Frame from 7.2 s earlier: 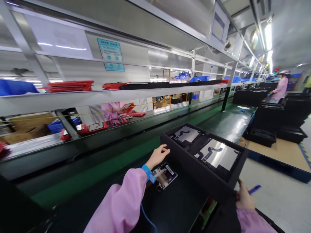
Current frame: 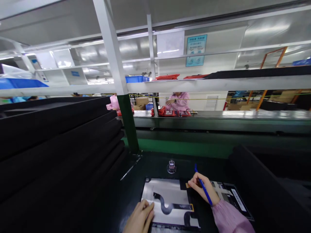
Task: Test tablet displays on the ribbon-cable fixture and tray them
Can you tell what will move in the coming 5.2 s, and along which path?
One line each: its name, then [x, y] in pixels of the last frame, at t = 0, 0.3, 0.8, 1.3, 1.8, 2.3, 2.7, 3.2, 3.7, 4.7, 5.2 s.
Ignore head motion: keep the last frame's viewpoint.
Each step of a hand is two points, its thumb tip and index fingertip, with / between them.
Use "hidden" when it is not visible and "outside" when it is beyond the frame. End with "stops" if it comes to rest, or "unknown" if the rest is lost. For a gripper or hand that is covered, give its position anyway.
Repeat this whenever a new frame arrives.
blue pen: [205, 190] [206, 193] [211, 193] [210, 194] [208, 195] [204, 197] [205, 199] [202, 198] [202, 197] [237, 198] [230, 197]
orange fixture ribbon cable: [189, 185] [189, 186] [193, 187] [192, 188] [190, 188] hidden hidden hidden hidden [202, 191] [202, 191]
left hand: [153, 213]/[156, 207] [173, 192]/[177, 195] [185, 185]/[182, 194] [188, 187]/[184, 192] [186, 185]/[183, 191] [187, 186]/[181, 190] [188, 189]/[183, 192] stops
right hand: [187, 180]/[196, 185] [188, 183]/[199, 186] [190, 181]/[203, 187] [190, 183]/[202, 188] [188, 183]/[201, 189] [185, 182]/[200, 190] [185, 185]/[199, 192] [181, 188]/[198, 193] [184, 186]/[199, 192] [225, 186]/[228, 193] [227, 191]/[221, 190]

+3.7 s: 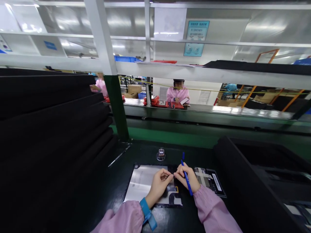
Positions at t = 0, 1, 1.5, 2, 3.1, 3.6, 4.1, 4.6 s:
tablet display panel: [154, 186] hidden hidden [156, 193] [152, 167] [154, 166] [160, 168] [163, 168]
blue pen: [187, 180] [216, 181] [210, 180] [206, 174] [180, 174] [180, 174] [188, 173] [192, 169]
right hand: [171, 171]/[184, 176] [208, 171]/[209, 176] [208, 175]/[203, 174] [202, 168]/[203, 172] [173, 168]/[176, 154] [170, 172]/[176, 156] [177, 165]/[178, 152] [183, 161]/[193, 168]

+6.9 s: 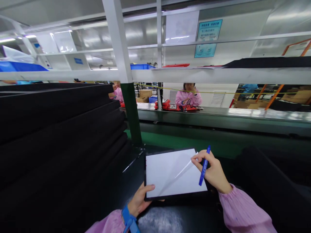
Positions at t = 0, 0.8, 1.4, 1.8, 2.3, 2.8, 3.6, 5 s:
tablet display panel: [176, 173] [177, 178] [178, 180] [179, 181] [181, 180] [179, 179] [176, 176] [174, 179]
blue pen: [205, 166] [216, 183] [218, 184] [220, 184] [222, 186] [223, 186] [173, 203] [239, 196]
clear protective film: [180, 173] [180, 176] [179, 176] [181, 167] [185, 151] [187, 153] hidden hidden
left hand: [158, 184]/[158, 169] [143, 178]/[164, 181] [138, 191]/[162, 189] [142, 192]/[166, 184] [160, 188]/[163, 183] [148, 172]/[164, 180] [146, 171]/[166, 176] [148, 175]/[159, 177]
right hand: [191, 159]/[196, 164] [205, 173]/[213, 180] [206, 174]/[214, 181] [207, 173]/[216, 181] [209, 174]/[218, 183] [210, 175]/[218, 182] [175, 193]/[168, 199] [231, 190]/[230, 193]

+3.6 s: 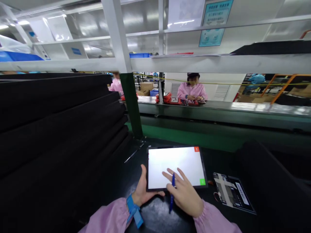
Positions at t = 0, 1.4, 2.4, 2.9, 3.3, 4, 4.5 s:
tablet display panel: [176, 168] [174, 170] [176, 171] [179, 183] [175, 206] [182, 196] [182, 196]
blue pen: [172, 192] [237, 188] [234, 191] [229, 211] [218, 211] [223, 199] [223, 193]
right hand: [175, 183]/[167, 188] [230, 182]/[229, 185] [228, 182]/[226, 185] [206, 190]/[205, 187] [210, 205]/[200, 204] [213, 182]/[205, 191] [209, 181]/[212, 194]

